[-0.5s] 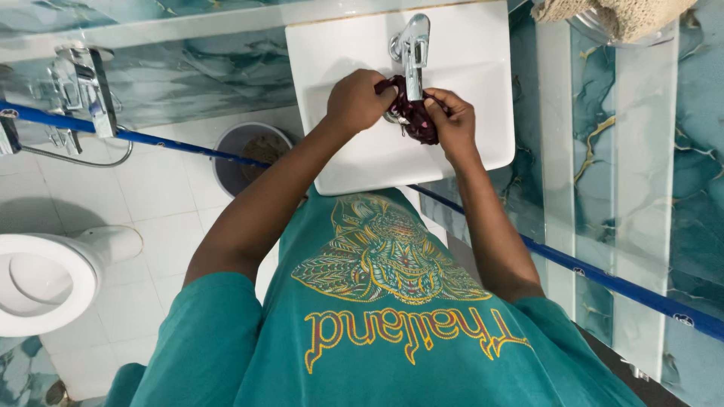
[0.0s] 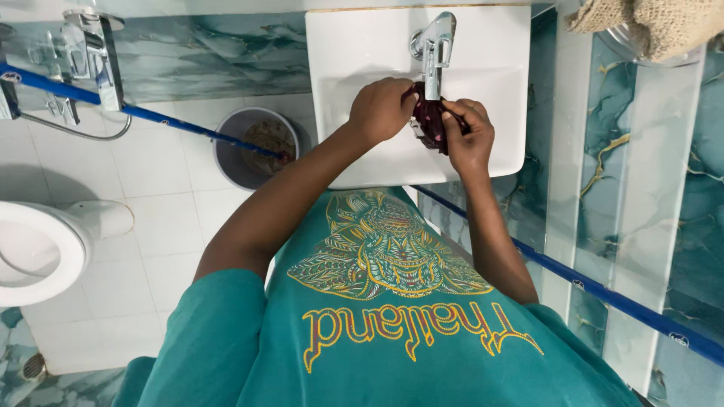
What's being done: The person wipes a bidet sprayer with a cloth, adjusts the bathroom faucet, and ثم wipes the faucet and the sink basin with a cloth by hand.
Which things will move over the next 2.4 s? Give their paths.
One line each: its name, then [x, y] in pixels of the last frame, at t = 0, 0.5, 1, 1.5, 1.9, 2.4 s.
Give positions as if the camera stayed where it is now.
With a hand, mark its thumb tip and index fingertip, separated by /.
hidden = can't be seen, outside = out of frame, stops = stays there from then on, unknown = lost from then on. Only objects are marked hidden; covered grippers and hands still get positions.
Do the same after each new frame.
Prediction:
dark maroon patterned cloth: [430, 119] [436, 96] [431, 111] [431, 99] [429, 91] [436, 123]
left hand: [416, 96]/[410, 95] [414, 93]/[428, 73] [413, 106]/[416, 95] [415, 77]/[417, 66] [416, 65]/[417, 58] [416, 129]/[409, 126]
right hand: [448, 115]/[446, 106] [456, 98]/[456, 81] [443, 101]/[444, 92] [447, 83]/[446, 77] [450, 65]/[446, 61] [461, 106]/[453, 103]

